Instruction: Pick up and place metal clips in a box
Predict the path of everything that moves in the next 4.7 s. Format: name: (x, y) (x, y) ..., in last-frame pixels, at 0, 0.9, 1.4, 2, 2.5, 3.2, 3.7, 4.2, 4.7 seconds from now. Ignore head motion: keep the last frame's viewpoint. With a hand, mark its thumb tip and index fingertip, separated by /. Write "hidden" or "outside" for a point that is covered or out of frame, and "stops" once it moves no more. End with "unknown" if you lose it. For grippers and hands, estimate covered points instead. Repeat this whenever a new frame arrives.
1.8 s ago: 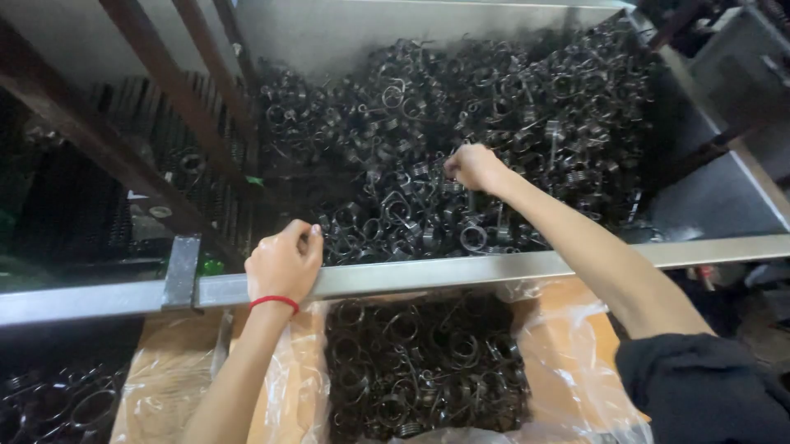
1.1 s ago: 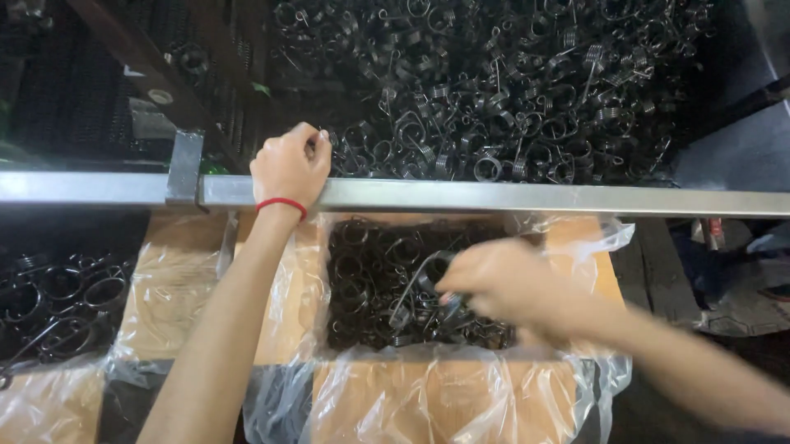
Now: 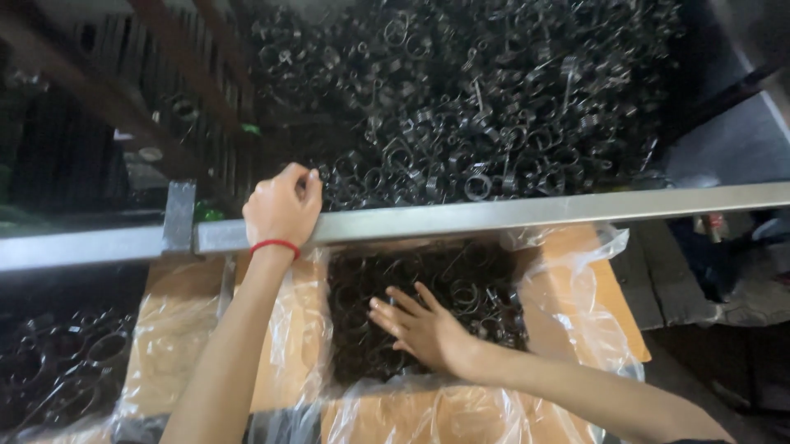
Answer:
dark metal spring clip: hidden (479, 184) (462, 146) (480, 130) (443, 281) hidden hidden hidden hidden
right hand: (392, 348)/(369, 314) (465, 180)/(481, 162) (472, 139)/(474, 140) (480, 114)/(482, 116) (464, 288)/(462, 281) (342, 306)/(326, 262) (357, 262)/(352, 249) (375, 131)/(410, 112) (425, 132)/(441, 103)

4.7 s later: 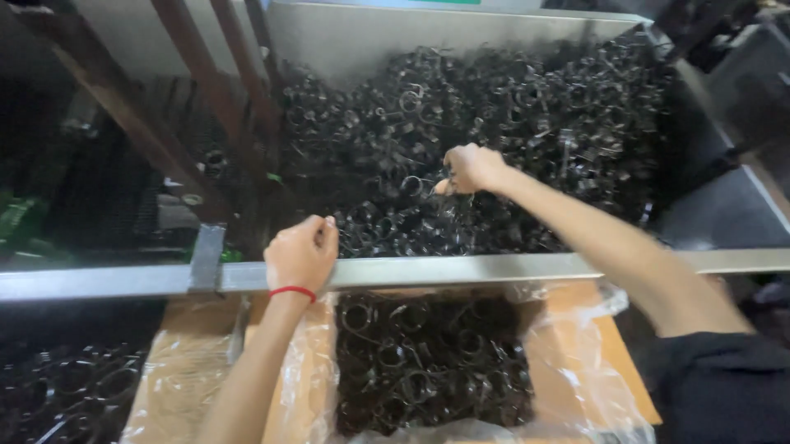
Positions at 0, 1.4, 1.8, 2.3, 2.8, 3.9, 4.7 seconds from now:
tangled bunch of metal spring clips: (447, 191) (523, 183) (508, 174) (493, 193) (490, 177) (567, 56) hidden
left hand: (327, 223)/(324, 238) (333, 231)/(331, 242) (332, 232)/(331, 244) (336, 232)/(333, 243) (376, 239)/(360, 215) (449, 88)/(432, 67) (343, 235)/(339, 245)
right hand: (434, 192)/(449, 167) (534, 179)/(519, 159) (522, 176)/(518, 150) (503, 196)/(495, 178) (497, 162)/(496, 150) outside (381, 188)/(415, 163)

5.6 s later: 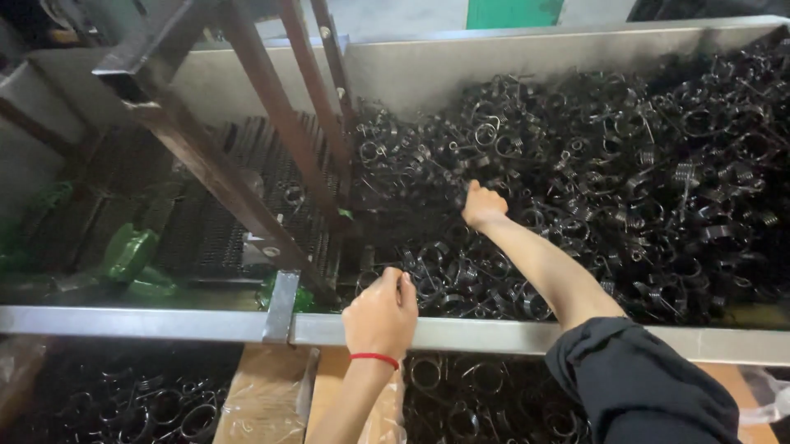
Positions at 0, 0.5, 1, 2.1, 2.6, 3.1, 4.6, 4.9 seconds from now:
small bunch of metal spring clips: hidden (479, 210) (574, 247) (500, 379) (506, 363) (496, 343) hidden hidden
tangled bunch of metal spring clips: hidden hidden hidden hidden hidden hidden (572, 128) (601, 164)
right hand: (472, 207)/(475, 192) (504, 215)/(513, 224) (568, 269)/(562, 259) (512, 408)/(481, 381) (503, 387)/(501, 369) (486, 363)/(485, 364) (573, 126)/(566, 100) (616, 132)/(623, 106)

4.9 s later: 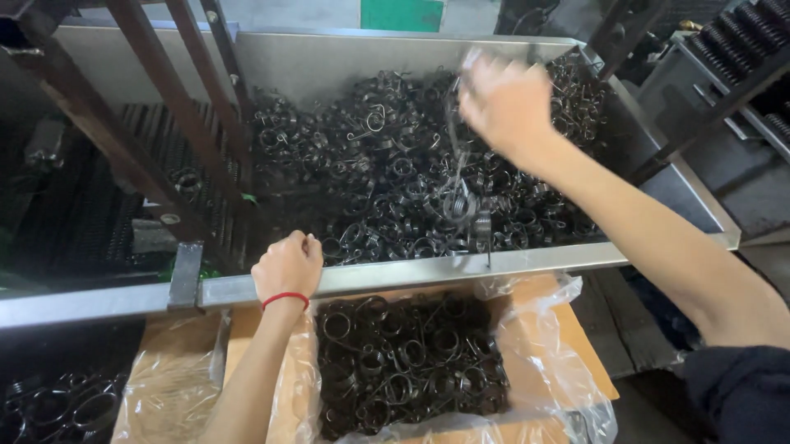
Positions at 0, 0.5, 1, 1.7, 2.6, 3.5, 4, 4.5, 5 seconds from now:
tangled bunch of metal spring clips: (459, 123) (457, 159) (480, 124) (488, 165) (361, 160) (462, 240) (443, 333) (457, 356) (458, 348)
left hand: (310, 238)/(308, 256) (312, 239)/(310, 253) (315, 241)/(311, 254) (313, 238)/(309, 250) (306, 240)/(302, 257) (310, 241)/(306, 255) (309, 236)/(304, 246) (305, 237)/(300, 245) (303, 235)/(297, 242)
right hand: (467, 96)/(469, 75) (464, 158)/(463, 151) (478, 144)/(475, 126) (473, 156)/(480, 146) (367, 163)/(366, 159) (462, 236)/(462, 233) (446, 349)/(440, 307) (457, 352)/(435, 330) (458, 339)/(454, 341)

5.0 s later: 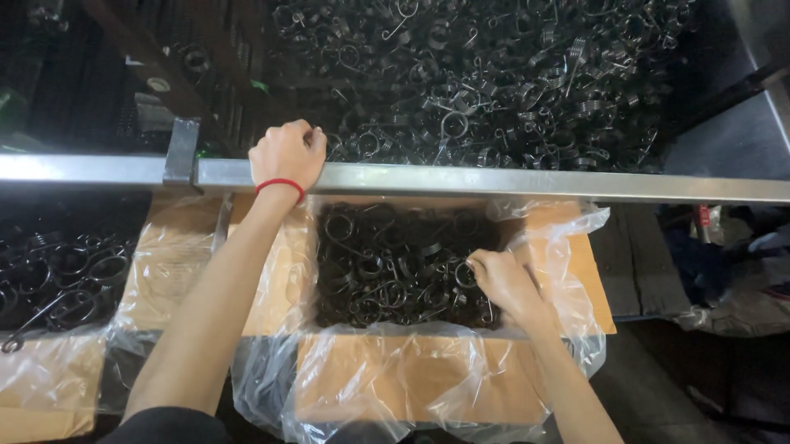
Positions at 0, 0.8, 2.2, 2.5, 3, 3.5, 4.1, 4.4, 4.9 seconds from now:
tangled bunch of metal spring clips: (467, 273) (487, 227) hidden hidden hidden hidden hidden hidden hidden
dark metal spring clip: hidden hidden hidden hidden (400, 99) (427, 328) hidden hidden hidden
left hand: (319, 136)/(314, 144) (439, 269)/(441, 238) (284, 111)/(283, 126) (286, 115)/(284, 130) (302, 134)/(294, 155) (297, 133)/(290, 154) (292, 131)/(286, 151) (289, 133)/(288, 142) (288, 130)/(289, 134)
right hand: (469, 265)/(464, 266) (485, 229)/(483, 222) (341, 124)/(360, 110) (347, 122)/(363, 105) (395, 108)/(386, 87) (428, 350)/(427, 328) (352, 118)/(349, 112) (325, 94)/(353, 93) (333, 99)/(337, 96)

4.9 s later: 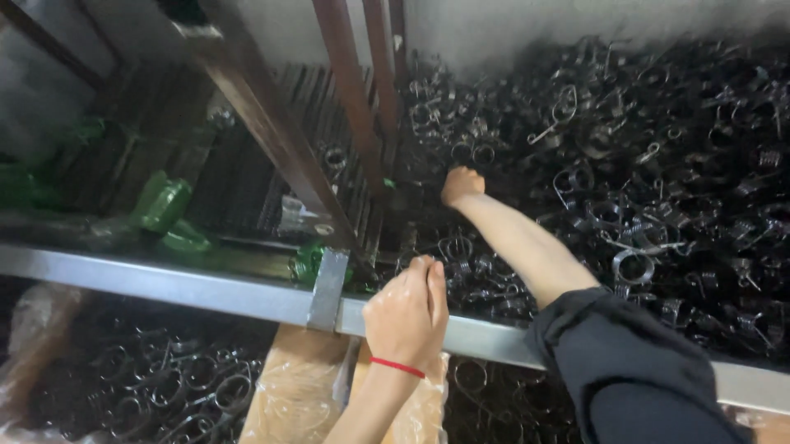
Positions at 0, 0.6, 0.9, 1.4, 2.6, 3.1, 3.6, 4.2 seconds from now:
small bunch of metal spring clips: hidden (482, 174) (530, 146) (603, 123) (694, 411) (669, 435) (695, 430) outside
dark metal spring clip: hidden hidden hidden hidden outside (523, 427) (517, 408) outside
left hand: (438, 268)/(433, 265) (449, 269)/(436, 277) (449, 270)/(437, 284) (446, 265)/(432, 282) (562, 432)/(559, 384) (508, 394)/(512, 376) (505, 394)/(492, 355) (476, 276)/(479, 263)
right hand: (453, 188)/(456, 184) (483, 176)/(487, 160) (544, 144)/(532, 129) (607, 125)/(603, 118) (720, 402)/(694, 376) (664, 418)/(648, 395) (714, 415)/(678, 382) outside

